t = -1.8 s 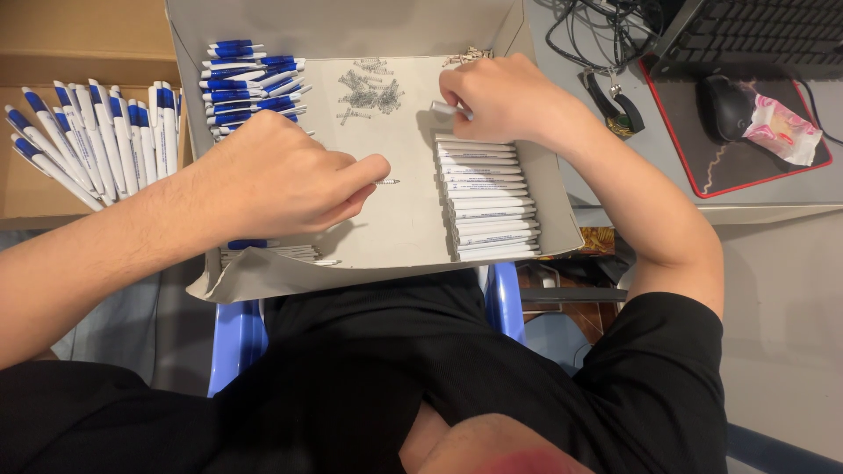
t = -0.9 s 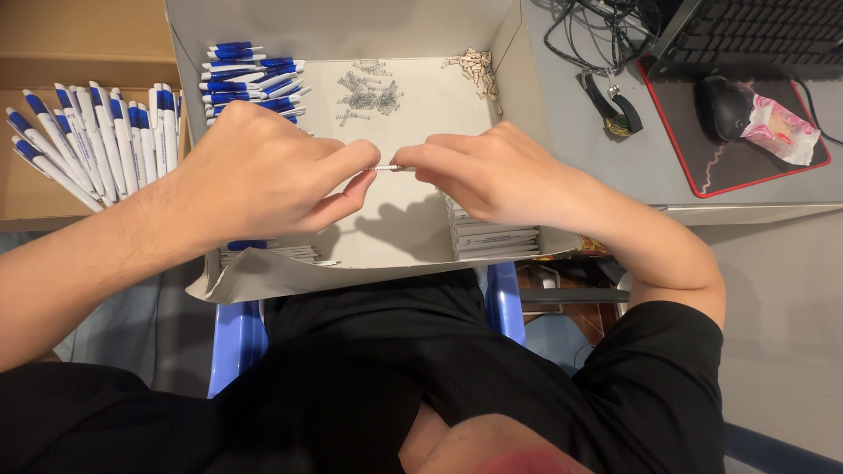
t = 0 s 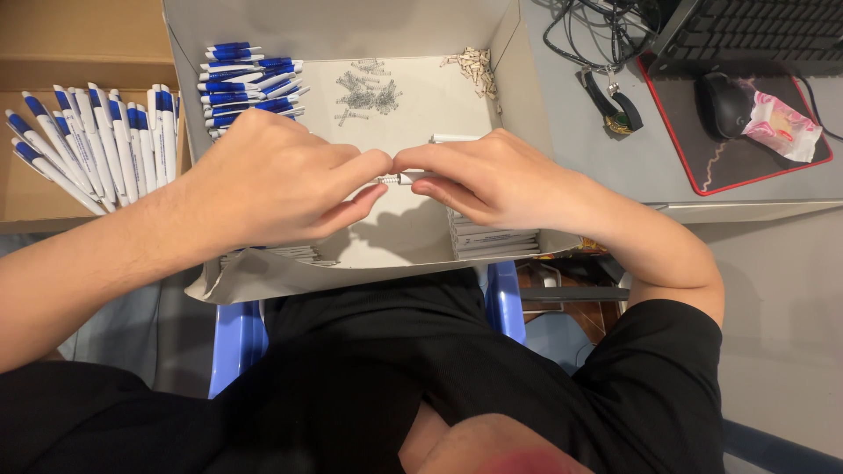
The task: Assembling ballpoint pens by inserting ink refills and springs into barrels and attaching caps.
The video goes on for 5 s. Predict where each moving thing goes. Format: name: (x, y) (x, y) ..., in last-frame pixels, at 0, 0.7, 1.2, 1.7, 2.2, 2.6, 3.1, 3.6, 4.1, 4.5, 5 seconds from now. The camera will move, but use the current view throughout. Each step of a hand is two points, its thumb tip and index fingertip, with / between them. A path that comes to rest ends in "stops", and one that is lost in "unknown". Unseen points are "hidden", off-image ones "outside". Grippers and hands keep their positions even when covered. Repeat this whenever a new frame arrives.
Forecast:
white pen barrel: (419, 179) (413, 187) (401, 203) (389, 216) (388, 218) hidden hidden hidden hidden hidden hidden
left hand: (378, 179)/(349, 173) (401, 178)/(362, 191) (377, 174)/(355, 189) (354, 181)/(376, 195) (352, 192)/(412, 188) (367, 202)/(414, 195) (377, 205)/(418, 197) (378, 212)/(420, 202) stops
right hand: (420, 183)/(398, 164) (414, 194)/(430, 185) (449, 77)/(453, 85) (493, 75)/(492, 76) (500, 66)/(488, 80) (469, 69)/(484, 73) (478, 74)/(483, 80) (487, 72)/(482, 80) (498, 70)/(481, 83) stops

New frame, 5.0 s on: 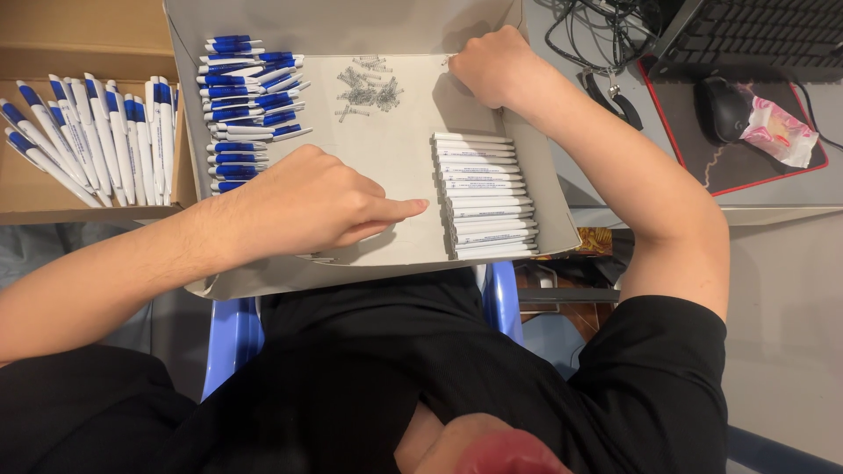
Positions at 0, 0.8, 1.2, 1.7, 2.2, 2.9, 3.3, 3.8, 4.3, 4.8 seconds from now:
left hand: (379, 214)/(420, 205) (388, 202)/(413, 196) (397, 199)/(404, 195) (396, 202)/(383, 213) (382, 205)/(395, 204) (391, 201)/(383, 197) (389, 200)/(385, 197) (382, 197)/(386, 198) (343, 133)/(325, 129) (283, 106)/(276, 109)
right hand: (499, 73)/(481, 81) (444, 60)/(445, 63) (417, 179)/(411, 186) (404, 196)/(400, 199) (404, 199)/(400, 202) (409, 186)/(407, 191) (410, 186)/(410, 192) (407, 188)/(398, 192) (405, 193)/(395, 183) (403, 199)/(401, 194)

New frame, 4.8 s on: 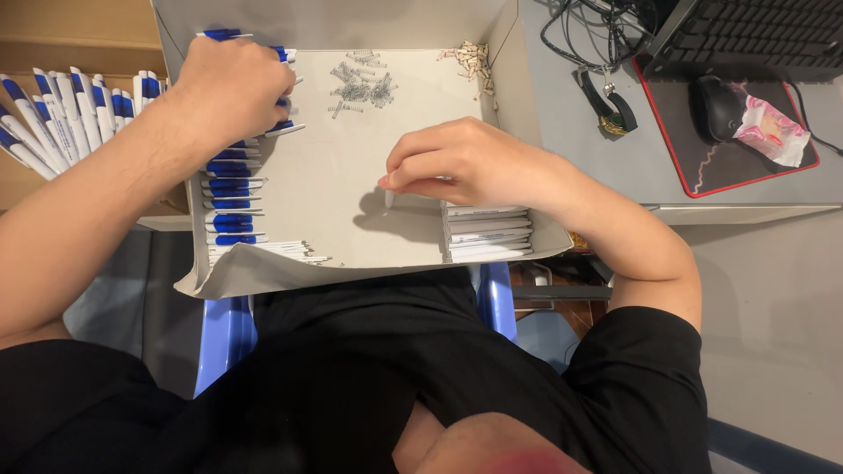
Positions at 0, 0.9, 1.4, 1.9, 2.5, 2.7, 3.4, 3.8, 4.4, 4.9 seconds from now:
white pen barrel: (389, 196) (389, 198) (390, 196) (399, 201) (422, 171) (420, 166) (415, 150) (416, 152) (428, 163) (425, 167)
blue pen cap with white clip: hidden hidden hidden hidden (312, 109) (342, 123) (355, 150) (367, 156) (378, 164) (376, 172)
left hand: (274, 101)/(268, 104) (272, 111)/(272, 114) (262, 115)/(273, 121) (267, 113)/(271, 113) (311, 112)/(309, 99) (345, 128)/(353, 110) (360, 158)/(363, 140) (363, 154)/(371, 142) (377, 174)/(378, 160) (382, 180)/(387, 171)
right hand: (396, 196)/(393, 191) (398, 197)/(392, 193) (397, 197)/(389, 189) (396, 194)/(390, 188) (399, 174)/(381, 171) (402, 158)/(373, 153) (398, 161)/(377, 145) (399, 160)/(375, 142) (394, 178)/(375, 145) (401, 183)/(381, 145)

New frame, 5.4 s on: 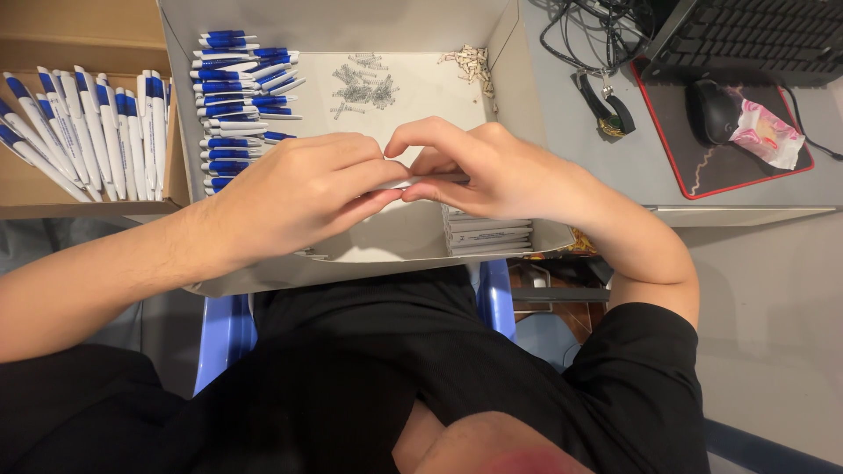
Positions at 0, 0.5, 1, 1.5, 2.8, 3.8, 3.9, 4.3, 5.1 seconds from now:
blue pen cap with white clip: (377, 187) (337, 179) (336, 193) (335, 188) (344, 182) (347, 188) (345, 188) (348, 188) (351, 198)
left hand: (394, 191)/(396, 183) (360, 190)/(367, 170) (356, 205)/(364, 183) (359, 203)/(368, 180) (362, 200)/(348, 165) (343, 205)/(355, 180) (342, 204)/(353, 181) (349, 203)/(356, 183) (360, 212)/(376, 195)
right hand: (409, 197)/(396, 152) (448, 186)/(429, 152) (462, 186)/(443, 170) (460, 184)/(447, 171) (468, 167)/(458, 183) (467, 174)/(462, 197) (463, 177)/(466, 204) (469, 165)/(479, 200) (463, 163)/(504, 192)

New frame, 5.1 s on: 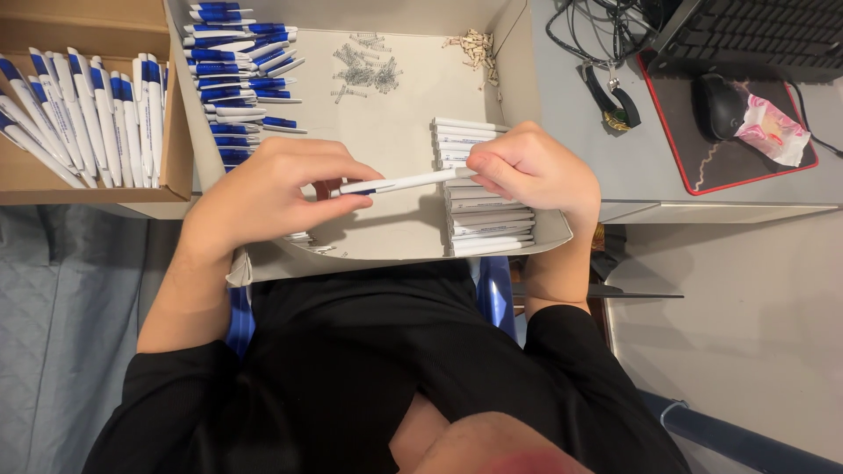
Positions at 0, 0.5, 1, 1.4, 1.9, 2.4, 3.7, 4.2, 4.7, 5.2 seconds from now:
blue pen cap with white clip: (357, 188) (349, 174) (350, 178) (350, 178) (353, 182) (349, 170) (345, 171) (346, 173) (349, 178) (348, 171)
left hand: (366, 203)/(383, 186) (362, 186)/(368, 176) (362, 188)/(371, 176) (363, 189)/(374, 177) (364, 194)/(377, 181) (360, 182)/(377, 155) (359, 179)/(377, 167) (363, 185)/(377, 165) (365, 192)/(376, 168) (363, 181)/(378, 170)
right hand: (471, 154)/(512, 185) (459, 179)/(469, 177) (460, 171)/(472, 189) (467, 164)/(467, 193) (470, 160)/(508, 202) (468, 157)/(493, 195) (464, 163)/(460, 183) (469, 159)/(505, 200) (470, 156)/(492, 201) (460, 176)/(457, 171)

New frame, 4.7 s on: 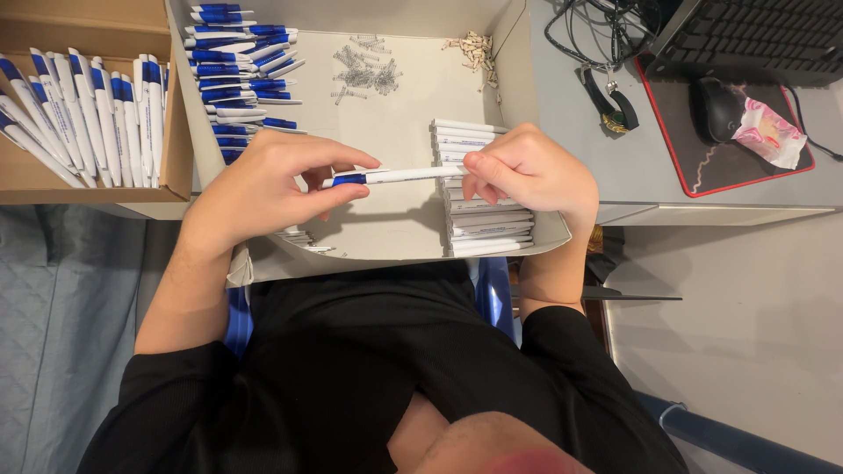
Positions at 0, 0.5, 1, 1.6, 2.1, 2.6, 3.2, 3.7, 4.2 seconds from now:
right hand: (468, 158)/(490, 203) (458, 177)/(455, 173) (456, 175)/(458, 186) (458, 177)/(456, 190) (463, 166)/(497, 205) (463, 164)/(492, 208) (461, 168)/(454, 189) (456, 177)/(433, 166) (457, 176)/(432, 161)

